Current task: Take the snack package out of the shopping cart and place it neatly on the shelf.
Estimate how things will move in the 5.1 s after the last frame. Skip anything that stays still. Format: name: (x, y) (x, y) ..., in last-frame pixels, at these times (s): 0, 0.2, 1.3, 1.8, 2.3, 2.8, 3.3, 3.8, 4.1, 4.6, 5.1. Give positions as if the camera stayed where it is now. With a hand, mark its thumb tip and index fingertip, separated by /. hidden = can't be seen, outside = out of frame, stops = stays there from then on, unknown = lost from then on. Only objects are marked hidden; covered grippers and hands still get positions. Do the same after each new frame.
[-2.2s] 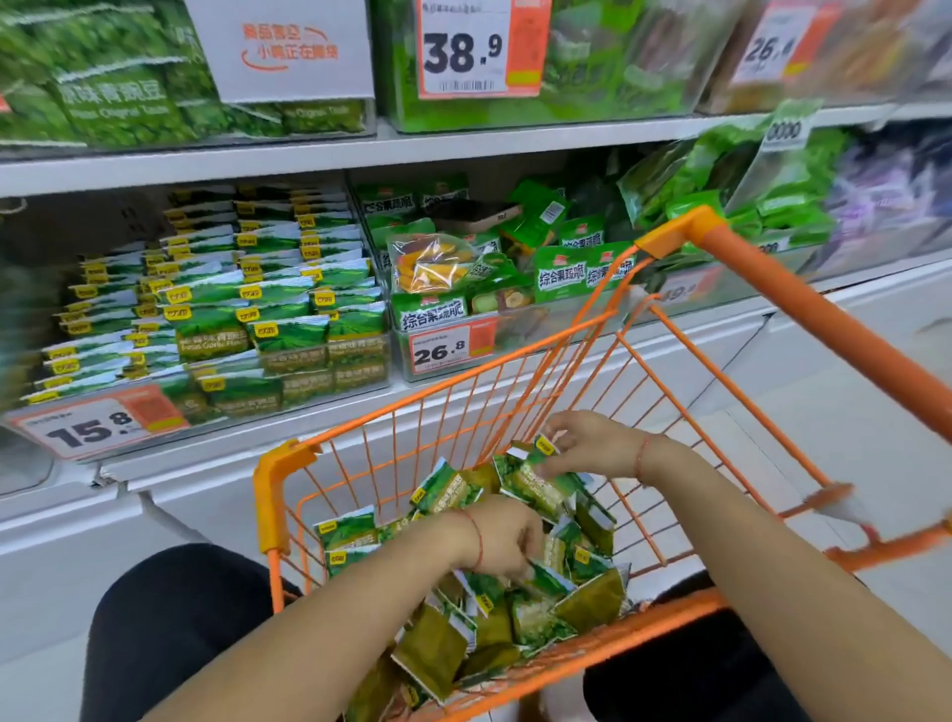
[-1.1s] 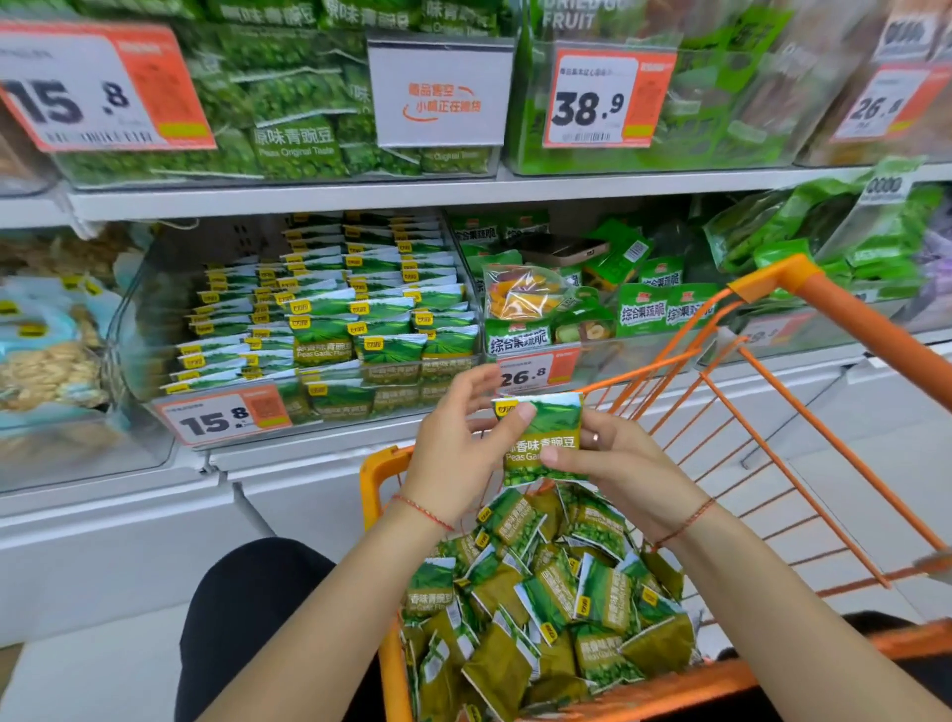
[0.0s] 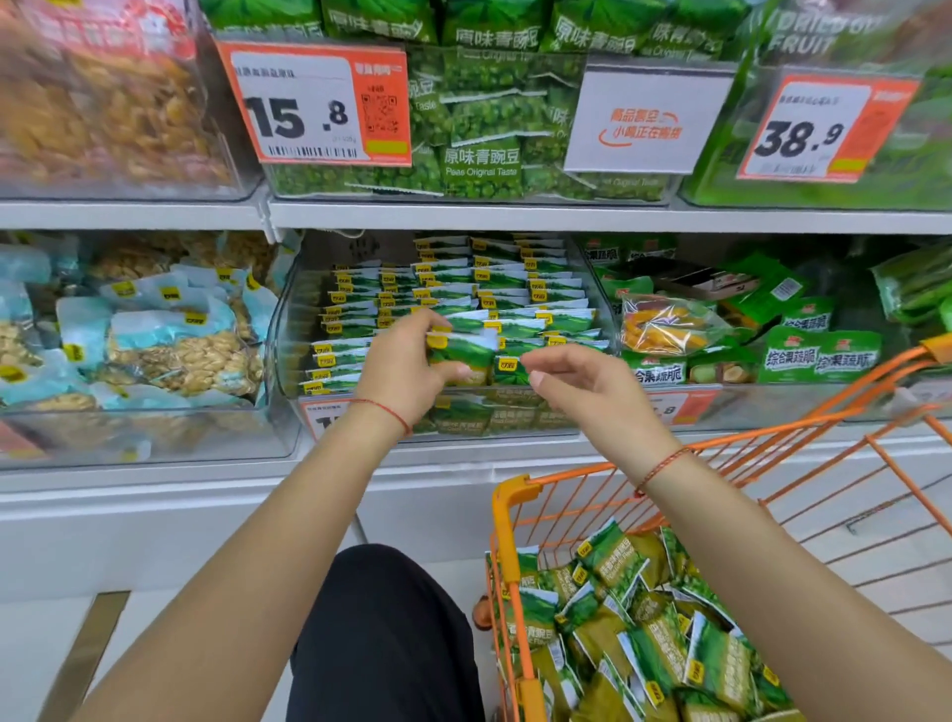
green pea snack packets: (476, 360) (465, 367) (460, 371) (457, 370) (456, 373) (455, 372) (456, 374) (453, 371) (455, 371) (468, 379) (468, 379)
left hand: (471, 362)/(445, 322) (473, 374)/(443, 337) (450, 333)/(447, 332) (436, 317)/(429, 319) (433, 313)/(435, 296) (451, 295)/(444, 292) (458, 315)/(447, 317) (416, 296)/(412, 346) (440, 317)/(410, 370) (466, 300)/(409, 287) (632, 580)/(609, 577)
right hand: (529, 371)/(517, 358) (508, 359)/(496, 339) (472, 360)/(470, 342) (469, 359)/(466, 337) (470, 366)/(469, 348) (474, 374)/(474, 362) (475, 378)/(477, 362) (467, 355)/(465, 313) (471, 367)/(476, 348) (581, 396)/(570, 385) (695, 573)/(703, 558)

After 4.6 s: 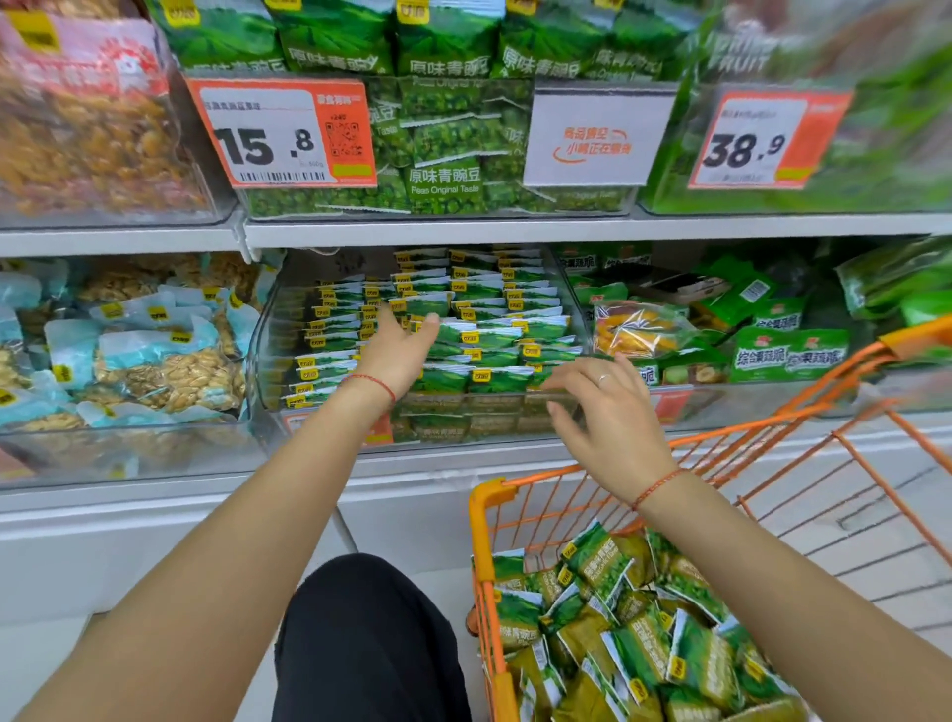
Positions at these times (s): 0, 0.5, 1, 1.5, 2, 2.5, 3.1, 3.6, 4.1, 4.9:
stack of green pea snack packets: hidden hidden hidden hidden hidden (650, 563) (697, 509) (687, 495) (675, 494) (674, 538)
left hand: (440, 311)/(388, 300) (609, 579)/(587, 577) (595, 635)/(587, 592) (602, 564)/(598, 545) (607, 553)/(604, 529) (650, 563)/(628, 527) (649, 505)/(695, 508) (687, 498)/(673, 416) (667, 493)/(673, 466) (669, 519)/(679, 528)
right hand: (553, 401)/(543, 390) (674, 571)/(683, 556) (665, 600)/(671, 507) (662, 576)/(677, 527) (713, 560)/(693, 547) (689, 548)/(687, 539) (776, 500)/(770, 496) (711, 525)/(722, 501) (716, 509)/(710, 493) (760, 512)/(762, 481)

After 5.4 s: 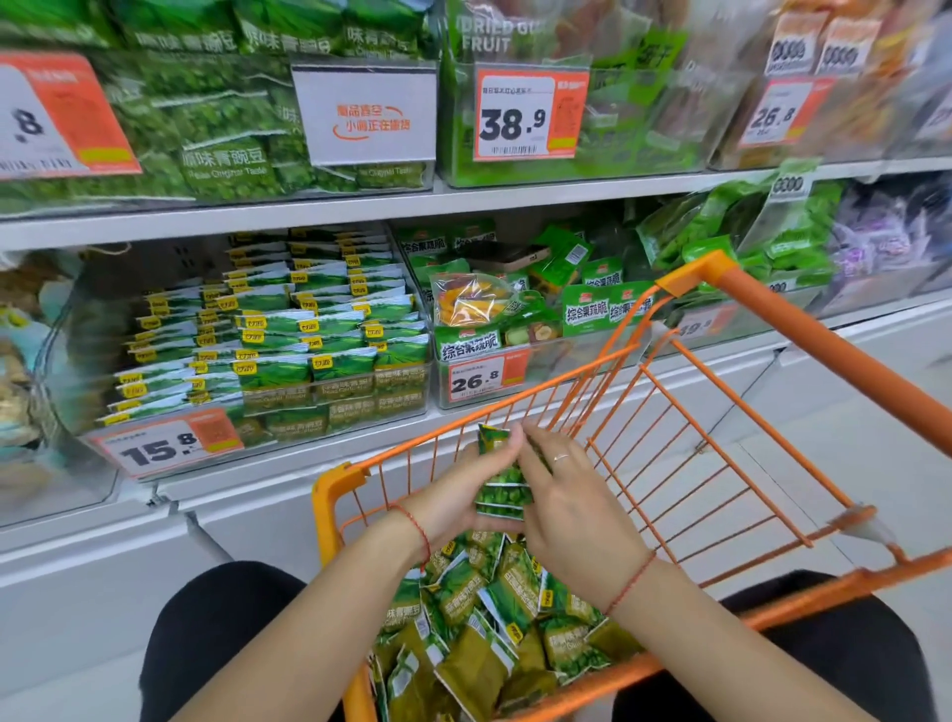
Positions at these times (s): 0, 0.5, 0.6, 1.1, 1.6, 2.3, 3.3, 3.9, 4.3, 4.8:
stack of green pea snack packets: (503, 476) (511, 431) (509, 431) (499, 437) (494, 433) (195, 392) (195, 263) stops
left hand: (524, 428)/(534, 425) (529, 449)/(514, 413) (517, 456)/(513, 416) (523, 423)/(487, 407) (488, 407)/(459, 397) (250, 427)/(241, 380) (216, 266)/(169, 261) (184, 283)/(192, 279) (200, 279)/(194, 282) (194, 306)/(177, 271)
right hand: (540, 512)/(516, 437) (518, 435)/(507, 435) (513, 433)/(512, 436) (494, 453)/(511, 409) (502, 442)/(545, 380) (244, 410)/(265, 349) (384, 287)/(393, 273) (389, 291)/(394, 285) (391, 292)/(395, 288) (388, 299)/(379, 290)

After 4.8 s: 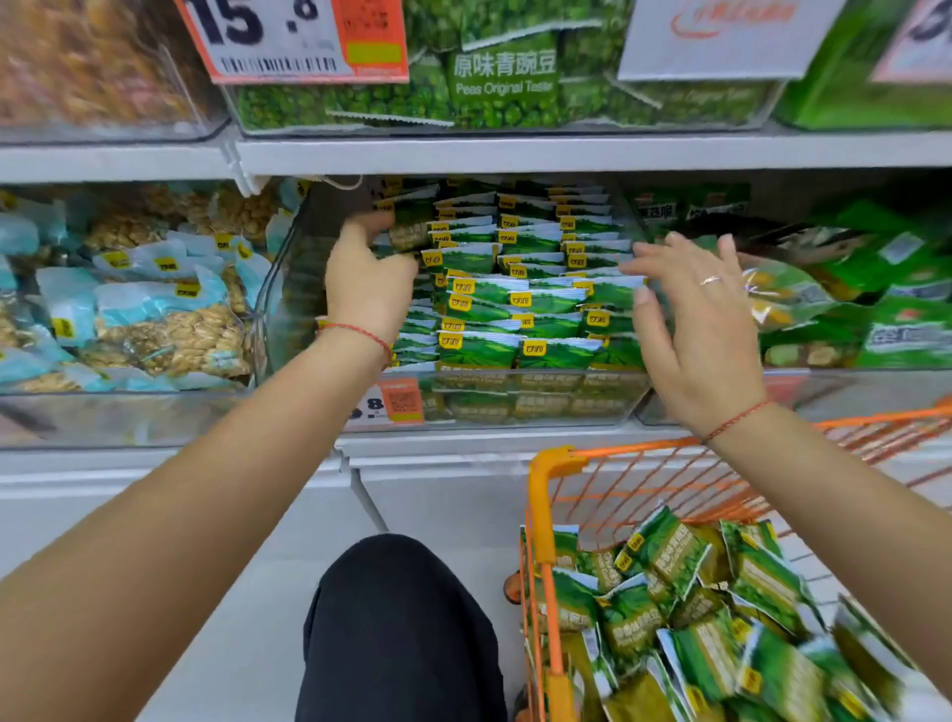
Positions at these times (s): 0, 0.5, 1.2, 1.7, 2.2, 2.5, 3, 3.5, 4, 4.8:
stack of green pea snack packets: hidden hidden hidden (761, 577) (823, 591) (782, 567) (757, 567) (794, 579) (819, 568) (478, 374)
left hand: (403, 259)/(390, 216) (694, 709)/(640, 656) (724, 666)/(694, 654) (786, 558)/(779, 526) (794, 555)/(762, 529) (829, 519)/(791, 531) (778, 509)/(697, 503) (782, 486)/(724, 507) (886, 535)/(781, 491) (528, 360)/(468, 329)
right hand: (644, 283)/(624, 268) (813, 617)/(807, 586) (777, 675)/(770, 625) (841, 551)/(860, 561) (817, 575)/(773, 540) (780, 564)/(752, 532) (891, 690)/(888, 656) outside (860, 665)/(910, 660) (528, 325)/(529, 288)

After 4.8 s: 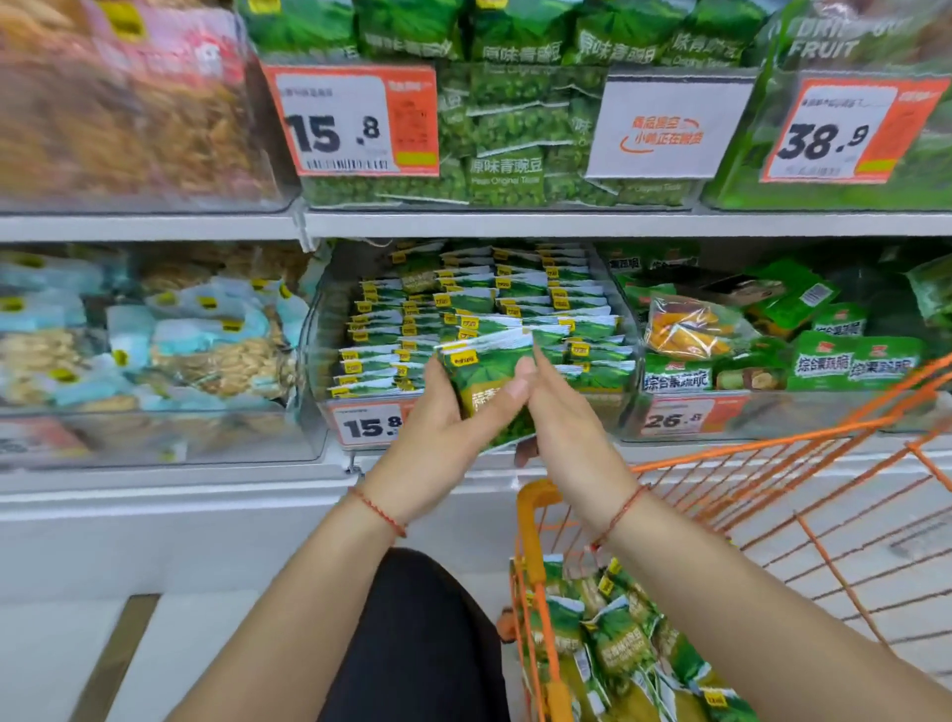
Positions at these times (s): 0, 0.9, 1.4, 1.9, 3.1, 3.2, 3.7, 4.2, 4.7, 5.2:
stack of green pea snack packets: (489, 386) (417, 272) (424, 282) (421, 292) stops
green pea snack packets: hidden hidden hidden hidden hidden (685, 632) (743, 525) (748, 518) (749, 532) (559, 399)
left hand: (527, 374)/(479, 353) (430, 277)/(397, 276) (418, 307)/(389, 275) (408, 291)/(379, 266) (654, 659)/(665, 640) (685, 641)/(680, 606) (731, 506)/(711, 513) (743, 509)/(752, 476) (755, 518)/(740, 468) (582, 416)/(557, 377)
right hand: (526, 349)/(524, 323) (583, 294)/(596, 270) (585, 296)/(593, 281) (585, 293)/(588, 285) (691, 620)/(735, 633) (700, 609)/(746, 622) (797, 525)/(844, 543) (788, 472)/(763, 483) (746, 537)/(737, 492) (568, 388)/(572, 351)

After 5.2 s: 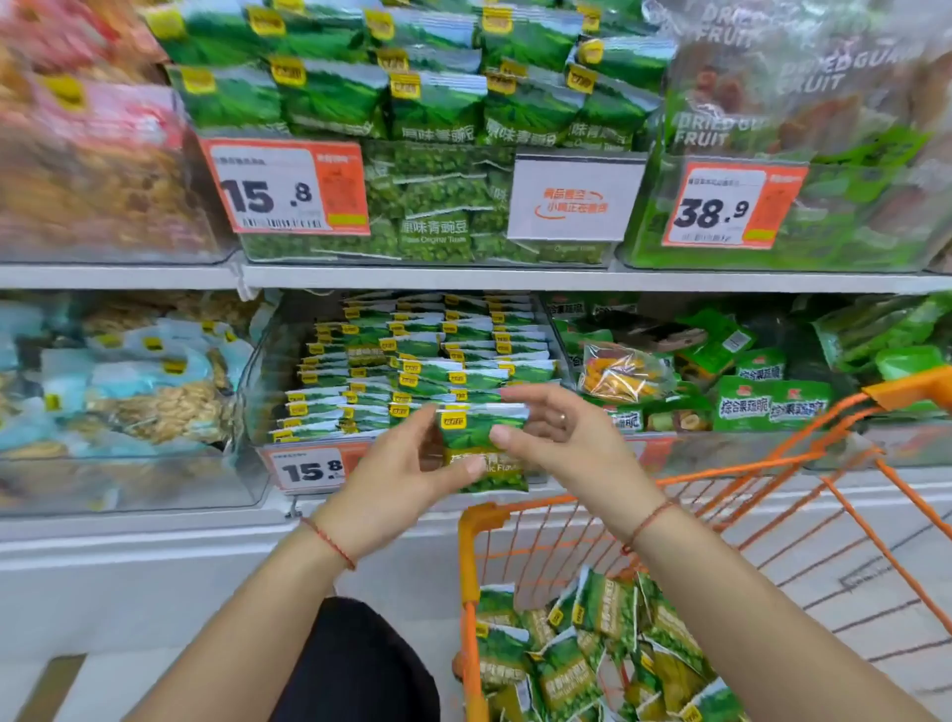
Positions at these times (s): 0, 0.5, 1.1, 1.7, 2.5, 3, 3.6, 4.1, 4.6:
green pea snack packets: (483, 444) (346, 356) (375, 354) (368, 365) stops
green pea snack packet: hidden hidden hidden hidden (585, 597) (588, 624) (597, 647) (669, 645) (671, 625)
green pea snack packet: hidden hidden hidden hidden hidden hidden hidden (612, 619) (613, 599)
left hand: (500, 461)/(481, 423) (345, 359)/(313, 345) (365, 360)/(326, 328) (378, 358)/(370, 305) (548, 605)/(548, 583) (574, 591)/(558, 576) (562, 620)/(543, 614) (656, 667)/(623, 597) (620, 620)/(607, 568)
right hand: (489, 434)/(494, 398) (499, 361)/(516, 334) (492, 365)/(508, 337) (556, 411)/(541, 388) (590, 606)/(601, 570) (578, 645)/(588, 605) (606, 679)/(578, 597) (647, 624)/(670, 598) (679, 599)/(700, 609)

